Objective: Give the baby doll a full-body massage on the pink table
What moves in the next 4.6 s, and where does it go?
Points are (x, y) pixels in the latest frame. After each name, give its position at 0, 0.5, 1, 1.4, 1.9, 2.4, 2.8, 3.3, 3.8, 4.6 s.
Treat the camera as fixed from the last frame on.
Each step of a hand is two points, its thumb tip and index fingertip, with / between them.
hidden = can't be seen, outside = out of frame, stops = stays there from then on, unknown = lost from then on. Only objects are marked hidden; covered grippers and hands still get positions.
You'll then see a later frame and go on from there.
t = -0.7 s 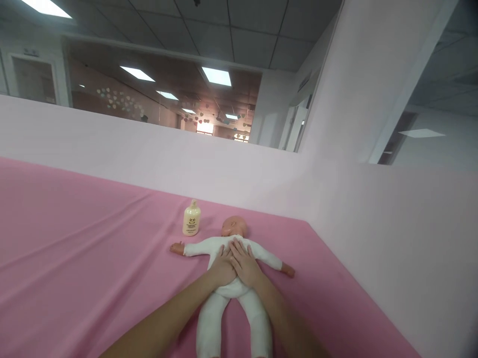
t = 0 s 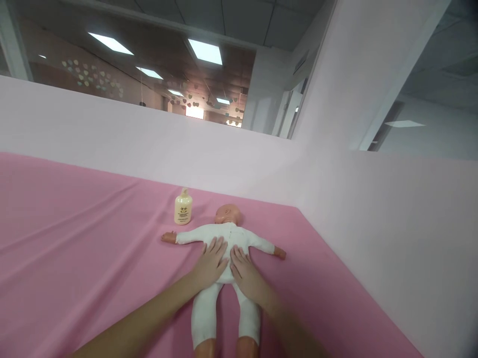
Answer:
left hand: (225, 258)/(226, 244) (222, 238)/(223, 240) unknown
right hand: (232, 263)/(230, 249) (233, 241)/(233, 237) (230, 235)/(231, 237) (237, 262)/(225, 256) unknown

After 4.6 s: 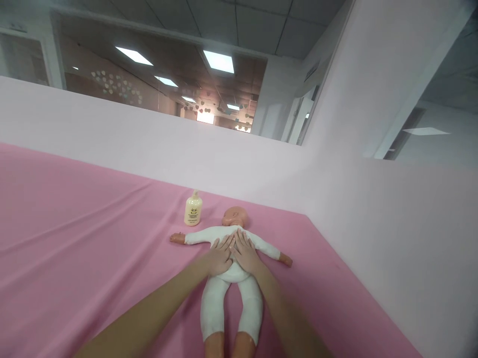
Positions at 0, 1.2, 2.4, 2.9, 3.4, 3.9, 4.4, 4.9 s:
left hand: (230, 259)/(236, 240) (230, 250)/(233, 262) (230, 254)/(233, 241) (229, 249)/(232, 246) (237, 241)/(235, 239) (223, 268)/(231, 257) (228, 242)/(226, 243) (226, 244)/(225, 241)

